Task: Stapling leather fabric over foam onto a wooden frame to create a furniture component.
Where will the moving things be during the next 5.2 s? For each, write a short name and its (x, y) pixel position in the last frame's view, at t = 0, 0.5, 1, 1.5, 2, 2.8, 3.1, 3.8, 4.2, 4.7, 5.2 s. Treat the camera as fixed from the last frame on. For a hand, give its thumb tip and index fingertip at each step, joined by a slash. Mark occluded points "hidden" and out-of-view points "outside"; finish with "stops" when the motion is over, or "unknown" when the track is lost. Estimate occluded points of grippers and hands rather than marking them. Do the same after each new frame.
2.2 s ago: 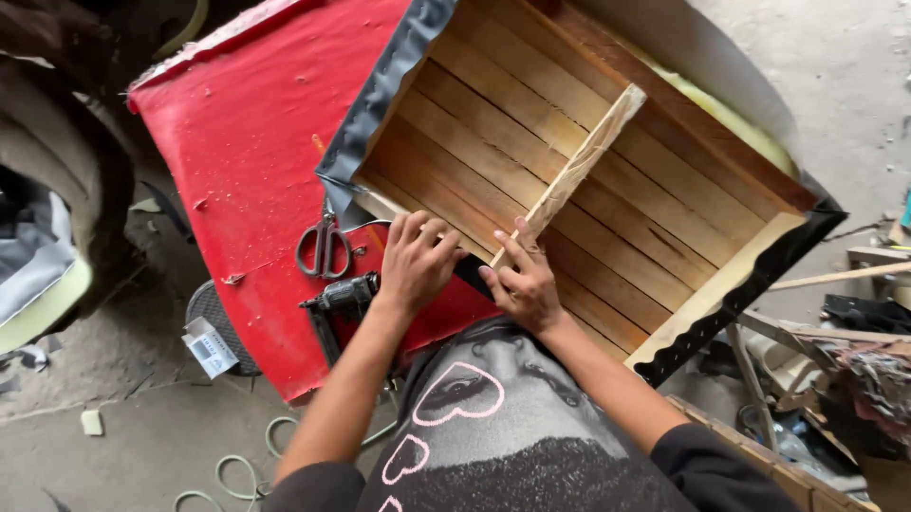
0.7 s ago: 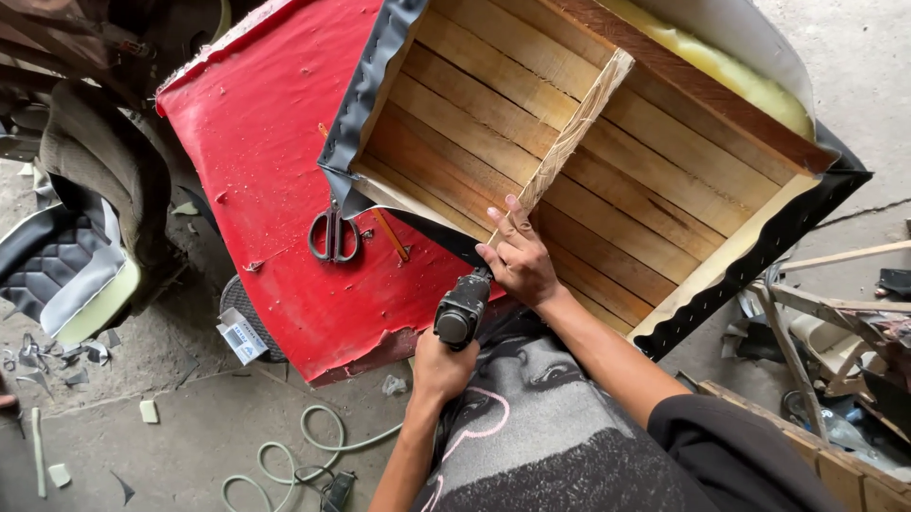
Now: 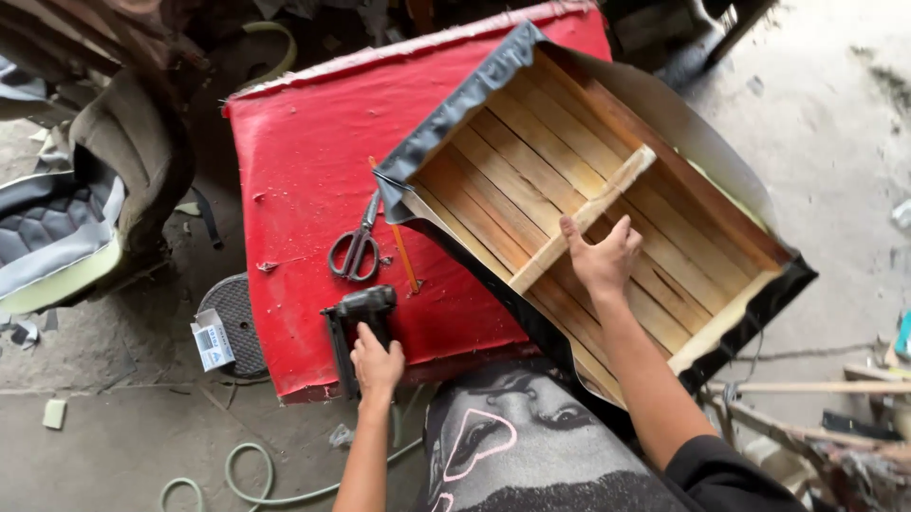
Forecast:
wooden seat frame with black leather cover: (591, 228) (602, 189) (585, 189) (603, 192) (596, 194) (592, 188) (597, 192) (594, 247) (591, 268) (605, 231) (622, 198)
left hand: (394, 344)/(360, 325) (380, 342)/(365, 334) (396, 305)/(388, 291) (415, 239)/(391, 243) (478, 283)/(468, 301) (499, 263)/(480, 285) (511, 248)/(490, 266) (553, 300)/(506, 276) (555, 240)/(557, 241) (603, 214)/(596, 194) (616, 188)/(603, 187)
right hand: (556, 224)/(624, 220) (583, 208)/(596, 166) (603, 196)/(568, 173) (532, 222)/(586, 191) (523, 231)/(576, 205) (518, 239)/(562, 215) (519, 278)/(542, 239) (575, 306)/(579, 295) (605, 286)/(625, 293) (647, 232)/(669, 239) (643, 239)/(685, 255)

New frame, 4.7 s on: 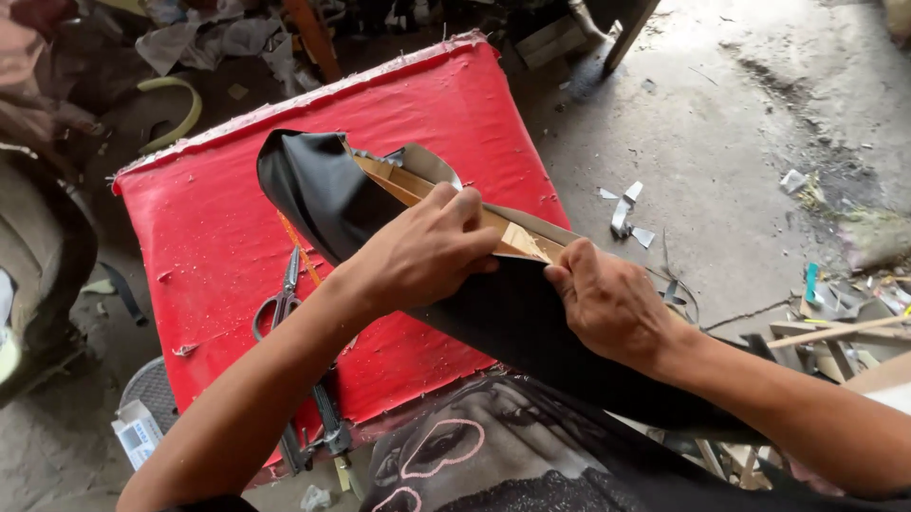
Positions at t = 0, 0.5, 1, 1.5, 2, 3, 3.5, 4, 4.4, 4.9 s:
wooden seat frame with black leather cover: (505, 277) (512, 247) (515, 243) (508, 260) (499, 265) (478, 250) (484, 255) (484, 264) (457, 246) (471, 248)
pneumatic staple gun: (316, 420) (316, 420) (316, 420) (316, 420) (316, 420) (316, 420) (316, 420) (316, 420) (316, 420) (297, 397)
left hand: (497, 265)/(487, 246) (502, 242)/(492, 239) (521, 213)/(494, 221) (507, 203)/(492, 218) (505, 190)/(493, 210) (574, 252)/(529, 201) (529, 243)/(518, 204) (437, 326)/(473, 303) (403, 293)/(410, 287) (341, 404)/(296, 386)
right hand: (546, 271)/(569, 272) (538, 284)/(581, 292) (561, 252)/(600, 287) (547, 255)/(580, 286) (541, 244)/(574, 278) (538, 229)/(586, 243) (534, 238)/(574, 256) (524, 244)/(557, 280) (433, 261)/(468, 277) (401, 348)/(431, 342)

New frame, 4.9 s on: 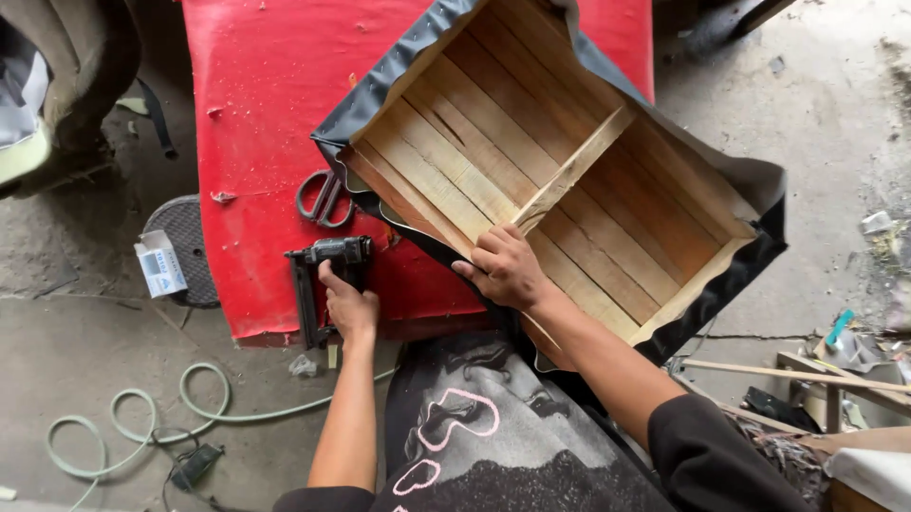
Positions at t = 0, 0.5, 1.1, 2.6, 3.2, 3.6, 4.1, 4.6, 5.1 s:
wooden seat frame with black leather cover: (562, 182) (570, 193) (573, 191) (556, 268) (534, 317) (531, 308) (530, 317) (515, 322) (510, 332)
pneumatic staple gun: (327, 277) (418, 336) (442, 314) (319, 306) stops
left hand: (363, 296)/(325, 265) (428, 372)/(428, 367) (445, 356)/(450, 361) (348, 265)/(295, 205) (361, 224)/(380, 203) (350, 215)/(378, 212) (355, 222)/(385, 213) (407, 226)/(403, 233) (399, 205)/(409, 212)
right hand: (453, 264)/(483, 268) (453, 260)/(462, 258) (455, 258)/(457, 256) (553, 319)/(540, 264) (425, 212)/(424, 187) (423, 234)/(384, 191) (404, 248)/(403, 221) (417, 254)/(455, 232) (417, 272)/(464, 224)

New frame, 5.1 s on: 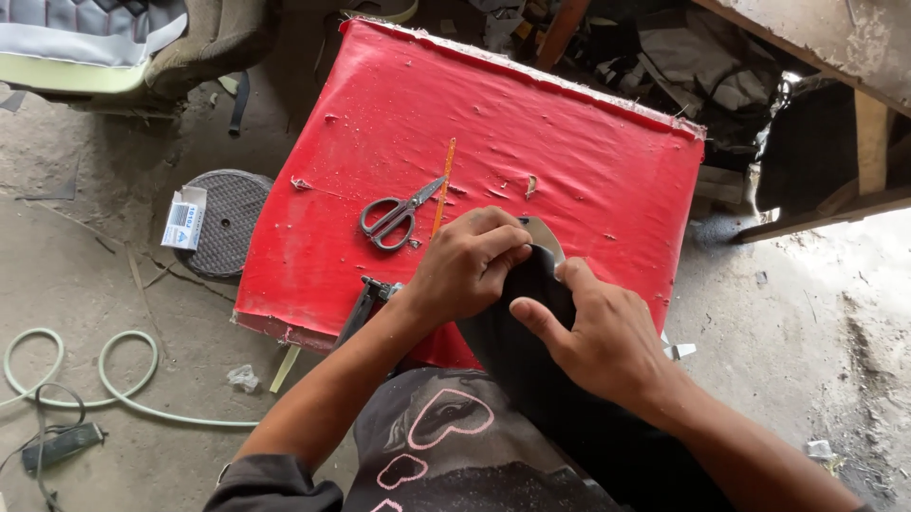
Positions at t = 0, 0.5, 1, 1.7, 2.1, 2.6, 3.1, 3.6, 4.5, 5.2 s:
wooden seat frame with black leather cover: (576, 384) (600, 385) (599, 336) (597, 350) (574, 347) (577, 331) (561, 366) (560, 372) (563, 384) (546, 386)
pneumatic staple gun: (367, 306) (367, 306) (367, 306) (367, 306) (367, 306) (367, 306) (358, 331) (320, 370) (363, 377) (312, 278)
left hand: (525, 243)/(528, 252) (526, 233)/(520, 245) (503, 205)/(496, 212) (521, 242)/(512, 233) (502, 235)/(501, 248) (449, 224)/(427, 212) (366, 362)/(353, 331) (313, 413)/(298, 410) (347, 418)/(341, 414) (327, 304)/(308, 271)
right hand: (515, 302)/(556, 282) (552, 260)/(576, 306) (529, 246)/(556, 295) (527, 255)/(554, 305) (522, 266)/(544, 309) (553, 242)/(558, 283) (439, 296)/(451, 333) (390, 307)/(417, 332) (381, 311)/(409, 333) (377, 320)/(403, 305)

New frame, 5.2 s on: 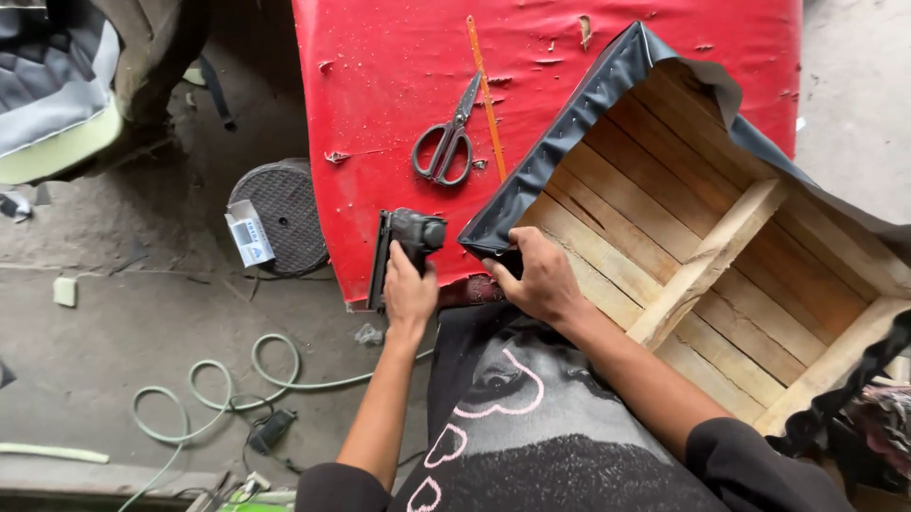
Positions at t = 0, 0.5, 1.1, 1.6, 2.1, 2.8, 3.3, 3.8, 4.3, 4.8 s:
wooden seat frame with black leather cover: (700, 263) (702, 262) (697, 267) (664, 255) (674, 272) (668, 272) (672, 273) (671, 272) (675, 272) (688, 258)
pneumatic staple gun: (404, 249) (410, 243) (418, 240) (388, 270) (383, 299) (441, 274) (438, 265) (458, 282) (458, 292) (390, 352)
left hand: (427, 265)/(394, 242) (479, 238)/(481, 233) (431, 235)/(417, 243) (407, 285)/(382, 264) (385, 337)/(372, 343) (418, 308)/(415, 302) (415, 295)/(410, 298) (442, 310)/(442, 316) (441, 336)/(439, 334) (416, 373)/(394, 363)
right hand: (490, 265)/(508, 240) (485, 244)/(501, 234) (483, 226)/(503, 246) (471, 234)/(483, 242) (472, 237)/(485, 251) (469, 240)/(489, 255) (471, 238)/(491, 256) (469, 241)/(493, 257) (480, 236)/(513, 259) (485, 246)/(509, 258)

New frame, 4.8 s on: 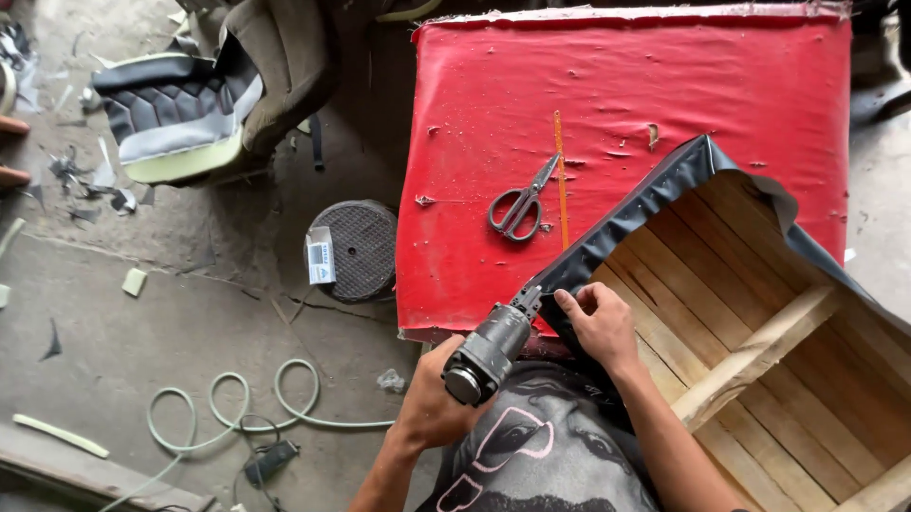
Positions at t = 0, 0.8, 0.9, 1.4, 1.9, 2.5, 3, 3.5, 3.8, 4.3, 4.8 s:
wooden seat frame with black leather cover: (747, 348) (745, 322) stops
pneumatic staple gun: (491, 350) (480, 300) (476, 277) (484, 259) (465, 248) (455, 249) (460, 254) (465, 255) (467, 255) (474, 258) (535, 367)
blue and white staple box: (319, 256) (319, 256) (319, 256) (323, 251) (342, 255) (341, 259) (329, 268) stops
strip of metal staples: hidden hidden hidden hidden hidden hidden hidden (358, 245) (353, 233) (403, 212) hidden
left hand: (494, 385)/(477, 371) (352, 329)/(361, 327) (347, 319)/(345, 322) (337, 264)/(298, 259) (332, 277)/(323, 248) (331, 276)/(329, 254) (361, 251)/(357, 250) (358, 242)/(361, 237) (348, 231)/(350, 225) (375, 210)/(383, 199) (541, 366)/(553, 368)
right hand: (559, 293)/(577, 310) (543, 302)/(498, 338) (526, 292)/(484, 303) (475, 307)/(481, 296) (451, 294)/(462, 292) (439, 282)/(453, 284) (451, 279)/(453, 294) (456, 283)/(461, 296) (494, 267)/(464, 294) (450, 309)/(458, 284) (519, 450)/(500, 378)

